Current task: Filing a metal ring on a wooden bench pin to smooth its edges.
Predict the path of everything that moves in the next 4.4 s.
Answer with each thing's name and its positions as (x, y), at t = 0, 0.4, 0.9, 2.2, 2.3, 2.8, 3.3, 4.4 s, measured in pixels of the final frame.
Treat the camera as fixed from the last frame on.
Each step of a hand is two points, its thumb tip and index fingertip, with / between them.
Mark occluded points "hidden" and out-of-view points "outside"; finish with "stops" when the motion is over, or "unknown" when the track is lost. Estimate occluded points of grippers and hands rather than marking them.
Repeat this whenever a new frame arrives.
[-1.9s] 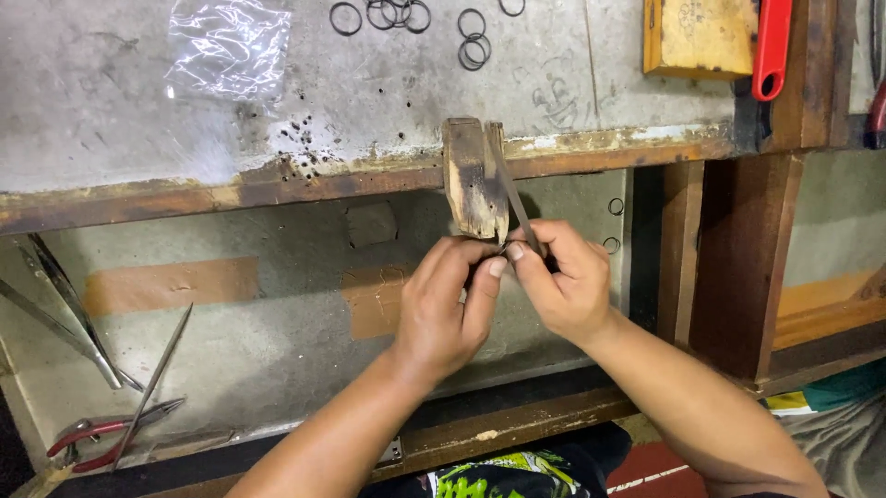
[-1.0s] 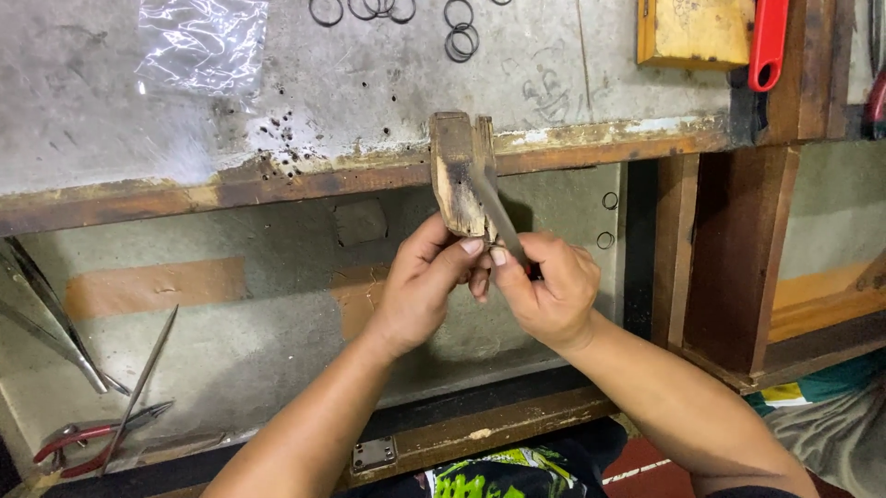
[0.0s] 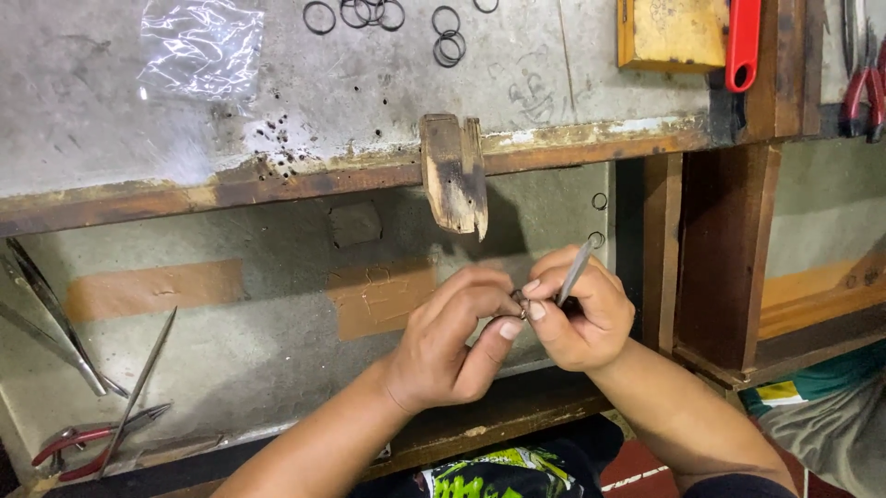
flat metal hand file: (573, 274) (501, 213) (509, 197) (505, 203) (510, 201) (536, 220) (536, 250) (478, 212)
small dark metal ring: (522, 306) (488, 259) (481, 243) (494, 260) (493, 258) (500, 268) (502, 279) (484, 245)
left hand: (515, 318)/(523, 307) (475, 267)/(474, 263) (472, 251)/(445, 238) (486, 271)/(482, 248) (484, 270)/(485, 253) (488, 271)/(494, 252) (486, 282)/(489, 268) (472, 246)/(466, 241)
right hand: (532, 298)/(530, 291) (501, 257)/(490, 256) (498, 254)/(490, 244) (502, 254)/(499, 251) (502, 255)/(500, 250) (512, 265)/(514, 264) (509, 283)/(513, 280) (512, 250)/(497, 250)

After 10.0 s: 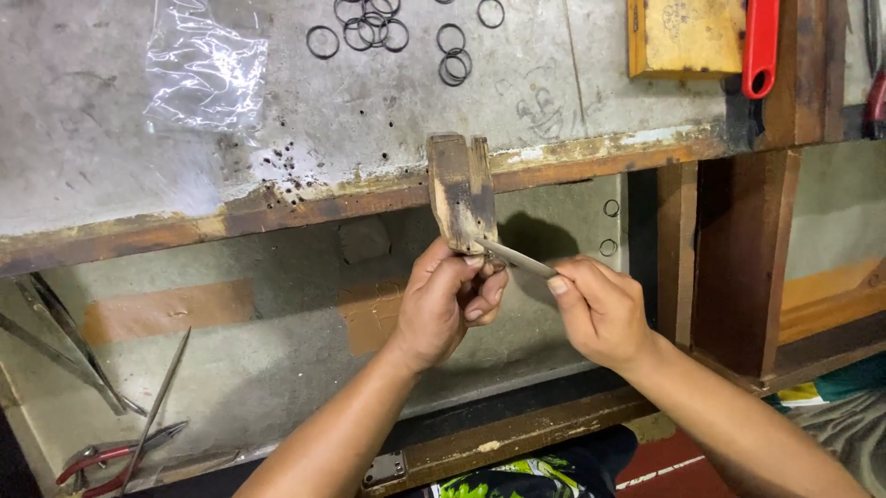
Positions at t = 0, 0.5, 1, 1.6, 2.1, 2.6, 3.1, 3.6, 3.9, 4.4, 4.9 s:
flat metal hand file: (521, 260) (495, 250) (467, 240) (474, 241) (505, 250) (526, 262) (515, 259) (510, 255) (528, 274) (490, 244) (468, 237)
left hand: (481, 262)/(485, 265) (479, 262)/(484, 260) (479, 260)/(483, 262) (480, 258)/(482, 263) (480, 259)/(481, 263) (480, 258)/(481, 262) (482, 258)/(483, 262) (481, 256)/(484, 260) (479, 258)/(479, 257) (477, 259)/(489, 243) (477, 261)/(494, 243)
right hand: (558, 271)/(545, 285) (536, 262)/(526, 270) (519, 254)/(506, 263) (524, 257)/(514, 269) (540, 269)/(529, 275) (561, 278)/(551, 290) (553, 275)/(541, 286) (548, 273)/(536, 279) (565, 294)/(545, 281) (538, 278)/(517, 248) (524, 271)/(499, 248)

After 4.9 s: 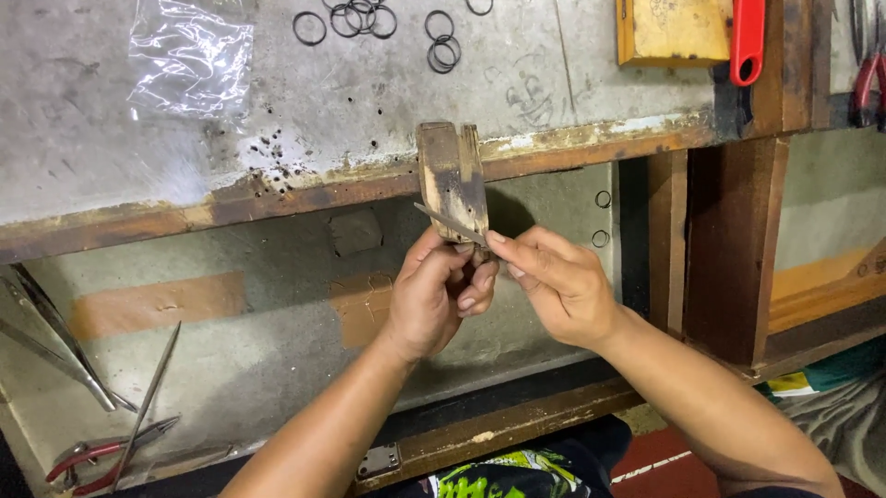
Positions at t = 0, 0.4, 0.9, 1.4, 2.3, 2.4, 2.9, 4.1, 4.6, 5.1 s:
flat metal hand file: (460, 228) (516, 240) (500, 231) (470, 234) (497, 246) (481, 239) (486, 241) (465, 234) (517, 249) (505, 248)
left hand: (468, 252)/(485, 234) (471, 250)/(477, 251) (470, 250)/(474, 250) (470, 250)/(477, 245) (471, 251)/(474, 253) stops
right hand: (515, 261)/(490, 238) (559, 274)/(539, 250) (539, 253)/(518, 228) (524, 260)/(502, 235) (536, 274)/(516, 250) (529, 266)/(506, 242) (534, 267)/(509, 242) (531, 255)/(500, 236) (569, 269)/(542, 253) (561, 267)/(531, 253)

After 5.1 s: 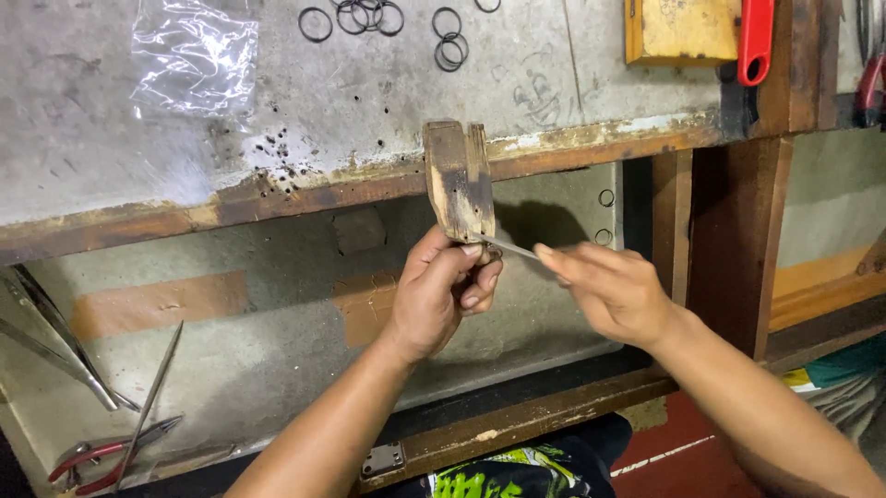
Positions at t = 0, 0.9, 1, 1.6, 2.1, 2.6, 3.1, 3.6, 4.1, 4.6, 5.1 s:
flat metal hand file: (511, 248) (483, 236) (466, 236) (510, 221) (538, 294) (558, 277) (525, 242) (522, 265) (529, 271) (502, 240) (498, 231)
small dark metal ring: (489, 250) (490, 250) (490, 250) (487, 258) (508, 296) (517, 300) (489, 252) stops
left hand: (476, 251)/(479, 254) (477, 251)/(482, 249) (478, 251)/(484, 247) (470, 262)/(479, 264) (500, 295)/(511, 278) (505, 300)/(517, 288) (492, 258)/(503, 276) (494, 255)/(489, 289) (489, 250)/(485, 290) (487, 257)/(497, 283) (486, 255)/(496, 282)
right hand: (567, 267)/(537, 253) (547, 252)/(515, 236) (539, 247)/(503, 236) (494, 280)/(489, 256) (512, 307)/(512, 301) (518, 311)/(523, 300) (558, 295)/(549, 249) (565, 304)/(553, 282) (564, 313)/(559, 285) (549, 287)/(530, 261) (544, 281)/(526, 256)

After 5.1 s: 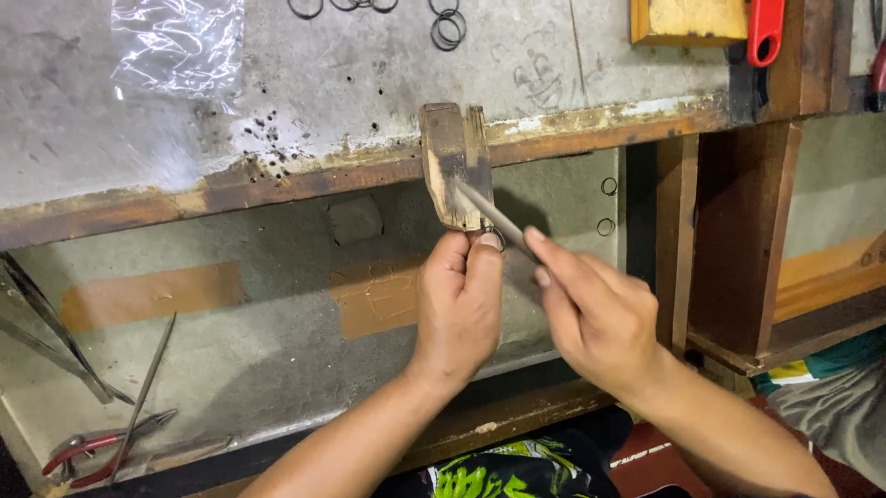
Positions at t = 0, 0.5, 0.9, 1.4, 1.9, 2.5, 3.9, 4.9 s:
flat metal hand file: (497, 219) (503, 219) (473, 199) (475, 200) (487, 197) (523, 248) (515, 243) (488, 213)
right hand: (545, 270)/(526, 243) (547, 267)/(532, 240) (525, 246)/(506, 220) (527, 251)/(508, 222) (546, 253)/(527, 227) (563, 301)/(555, 266) (578, 287)/(549, 266) (547, 265)/(536, 241)

